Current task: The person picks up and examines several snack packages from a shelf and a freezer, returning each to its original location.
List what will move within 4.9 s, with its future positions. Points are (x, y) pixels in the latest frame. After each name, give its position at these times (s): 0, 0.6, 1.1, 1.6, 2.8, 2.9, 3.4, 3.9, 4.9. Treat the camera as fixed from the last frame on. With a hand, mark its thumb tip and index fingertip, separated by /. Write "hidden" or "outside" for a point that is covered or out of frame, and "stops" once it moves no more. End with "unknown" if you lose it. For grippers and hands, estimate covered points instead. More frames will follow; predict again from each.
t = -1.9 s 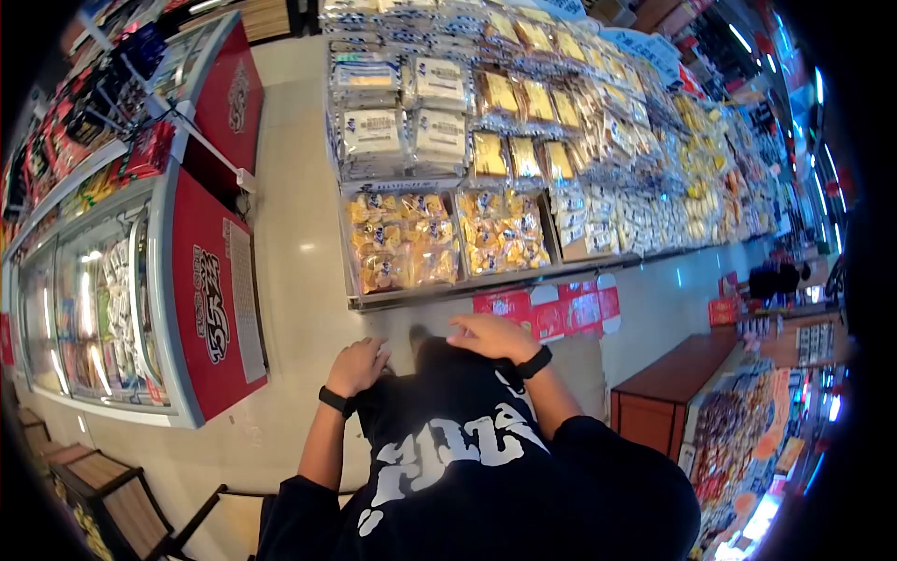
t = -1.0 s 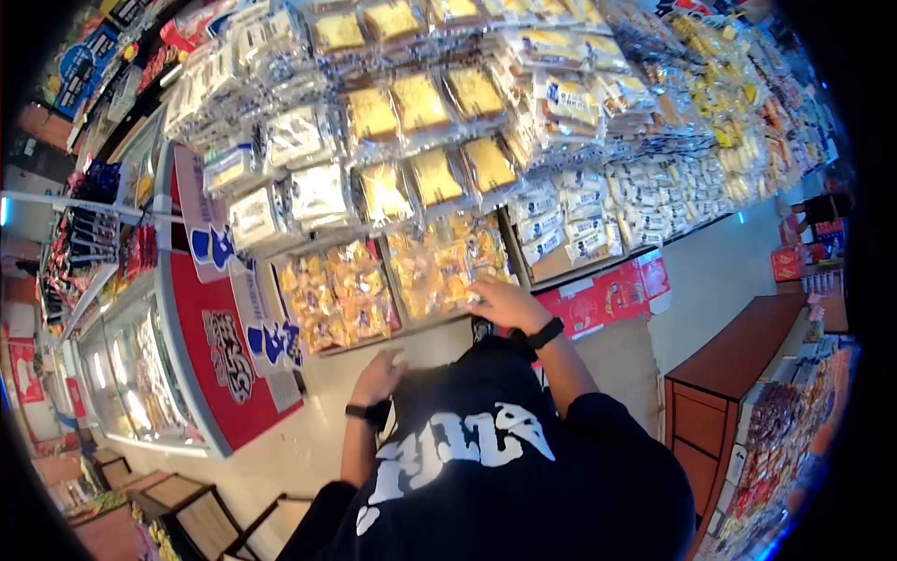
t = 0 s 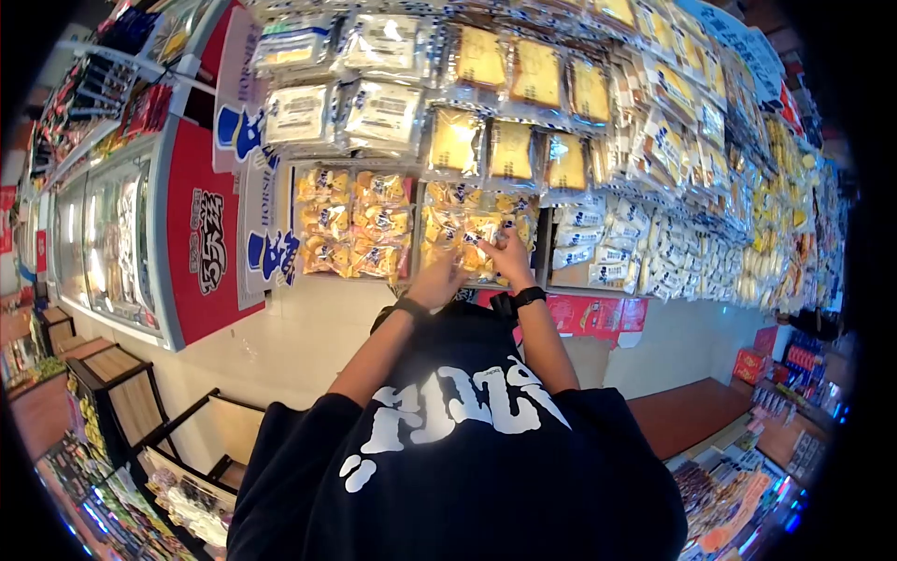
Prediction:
left hand: (466, 276)/(457, 253) (431, 289)/(432, 263) (440, 296)/(444, 266) (463, 285)/(450, 260) (456, 303)/(453, 289) (453, 312)/(449, 301) (307, 338)/(307, 332) (274, 377)/(278, 376) (142, 322)/(145, 322)
right hand: (480, 242)/(496, 234) (495, 260)/(503, 247) (512, 264)/(524, 244) (485, 291)/(481, 260) (505, 271)/(514, 249) (509, 266)/(527, 245) (332, 357)/(332, 340) (190, 364)/(190, 351) (125, 298)/(129, 290)

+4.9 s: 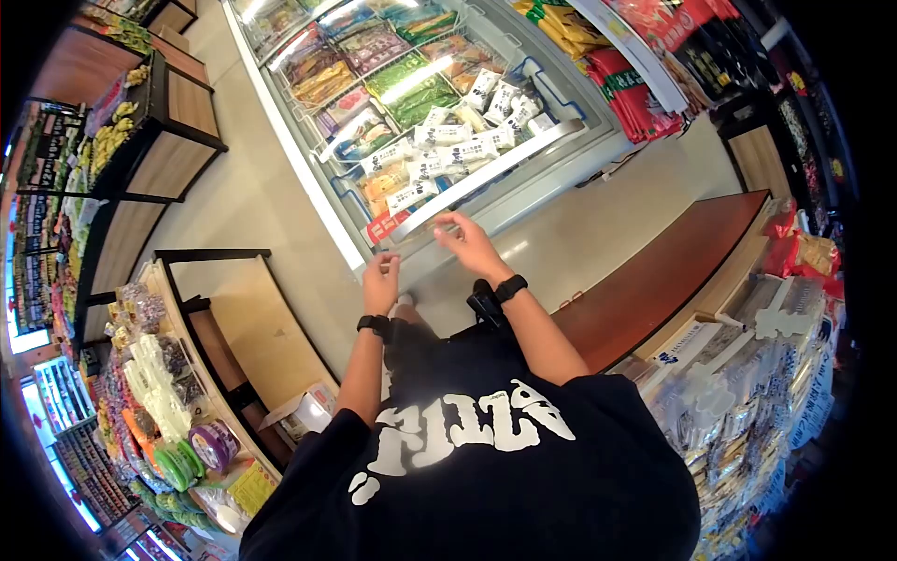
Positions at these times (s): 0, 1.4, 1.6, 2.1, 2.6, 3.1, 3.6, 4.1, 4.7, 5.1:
white wrapped bread packet: (413, 195) (391, 285) (446, 359) (520, 519) outside (585, 535) (604, 515) outside outside outside
left hand: (396, 259)/(395, 257) (367, 263)/(379, 258) (422, 326)/(437, 315) (503, 473)/(506, 477) (507, 558)/(547, 532) (537, 519)/(581, 485) (590, 486)/(610, 479) (567, 554)/(580, 552) outside outside
right hand: (436, 234)/(440, 220) (412, 299)/(412, 291) (455, 373)/(459, 356) (510, 510)/(525, 523) outside (590, 530)/(592, 516) (580, 518)/(601, 514) outside outside outside

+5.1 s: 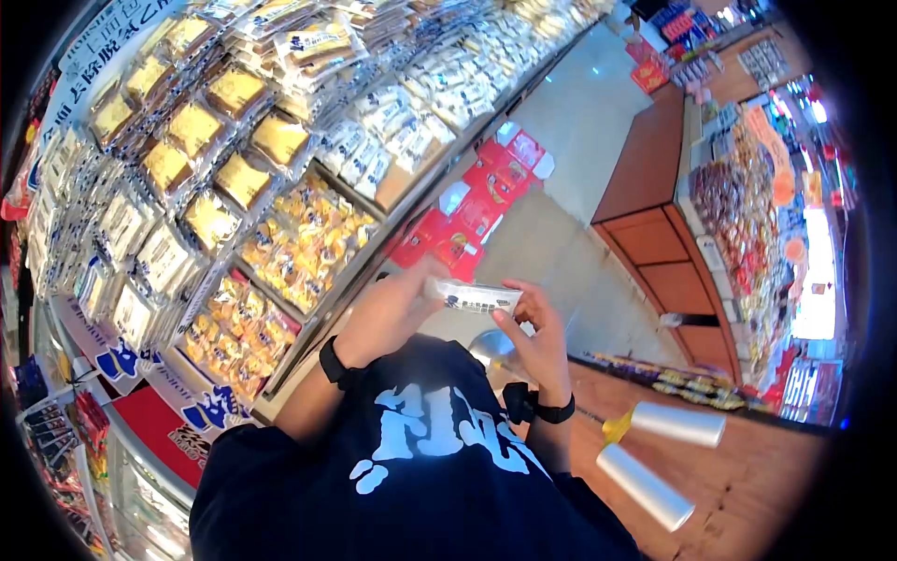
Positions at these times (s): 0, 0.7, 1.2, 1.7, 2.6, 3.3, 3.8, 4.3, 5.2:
white wrapped bread packet: (474, 297) (389, 179) (386, 166) (387, 171) hidden hidden hidden hidden hidden
left hand: (435, 302)/(439, 276) (383, 202)/(363, 193) (384, 189)/(358, 184) (393, 255)/(385, 253) (391, 462)/(388, 458) (278, 531)/(283, 525) (219, 536)/(224, 531) (186, 536)/(190, 537) (177, 530)/(179, 530)
right hand: (496, 310)/(507, 284) (410, 175)/(405, 149) (413, 168)/(400, 152) (442, 186)/(451, 187) (339, 474)/(337, 477) (206, 525)/(206, 518) (185, 512)/(186, 504) (167, 536)/(160, 519) (158, 524)/(154, 515)

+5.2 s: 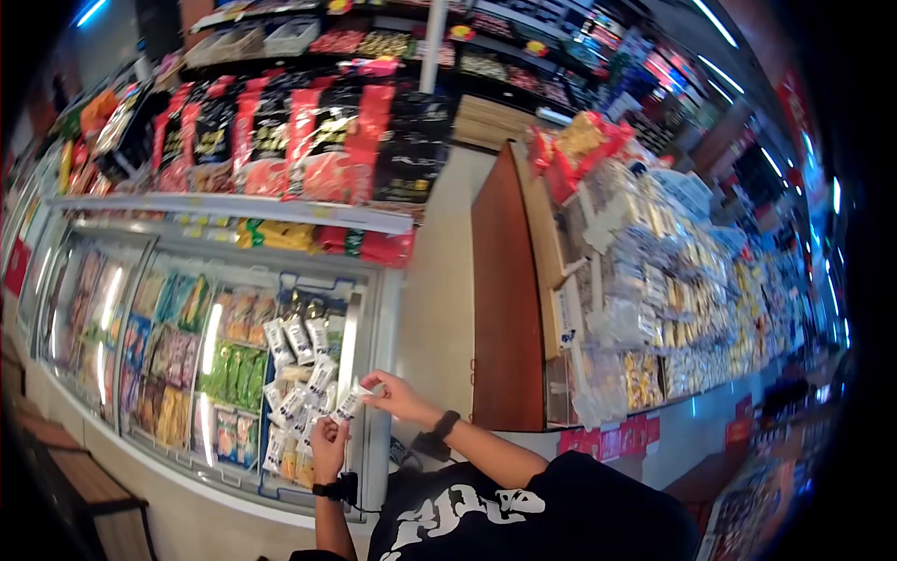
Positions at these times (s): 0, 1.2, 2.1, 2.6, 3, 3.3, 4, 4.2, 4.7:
white wrapped bread packet: (348, 405) outside (667, 501) (668, 495) (702, 471) (701, 480) (728, 421) (731, 406) (706, 384)
left hand: (346, 424)/(337, 424) outside (668, 500)/(660, 497) (668, 493)/(656, 492) (702, 466)/(694, 467) (705, 481)/(699, 481) (722, 418)/(720, 419) (729, 402)/(726, 403) (700, 390)/(698, 389)
right hand: (364, 399)/(365, 384) outside (669, 507)/(667, 504) (669, 498)/(668, 497) (703, 479)/(705, 473) (697, 484)/(697, 480) (732, 429)/(733, 424) (733, 416)/(734, 411) (711, 393)/(708, 384)

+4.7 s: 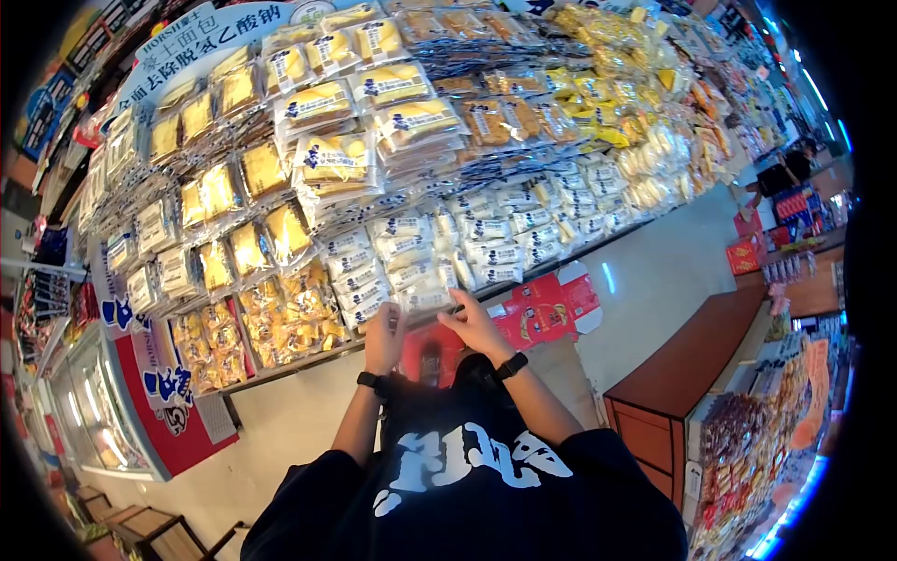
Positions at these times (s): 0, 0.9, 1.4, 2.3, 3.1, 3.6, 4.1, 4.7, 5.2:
white wrapped bread packet: (425, 296) (419, 281) (413, 277) stops
left hand: (403, 315)/(398, 313) (407, 297)/(389, 278) (382, 373)/(389, 381) (231, 486)/(237, 481) (175, 480)/(184, 484) (117, 457)/(122, 457) (105, 433)/(109, 436) (103, 420)/(105, 425) (88, 428)/(89, 425)
right hand: (439, 317)/(450, 289) (456, 289)/(448, 259) (396, 310)/(382, 301) (204, 467)/(210, 465) (121, 457)/(126, 455) (92, 425)/(96, 418) (95, 413)/(98, 403) (95, 412)/(99, 405) (90, 414)/(93, 411)

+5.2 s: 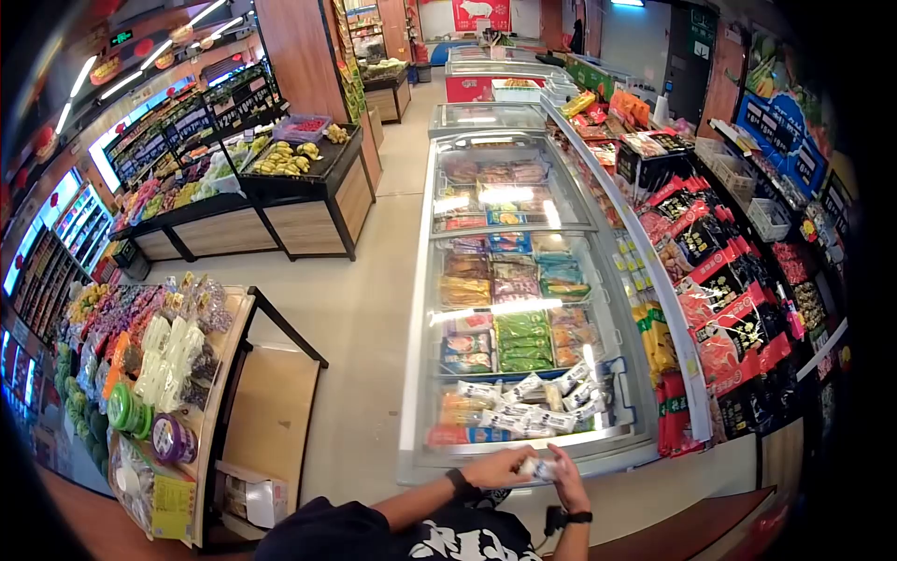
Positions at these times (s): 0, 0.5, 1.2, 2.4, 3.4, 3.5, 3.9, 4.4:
white wrapped bread packet: (541, 468) (481, 551) outside hidden hidden hidden hidden hidden
left hand: (532, 480)/(535, 460) (460, 551)/(472, 537) outside unknown
right hand: (552, 465)/(552, 447) (480, 556)/(486, 548) outside unknown

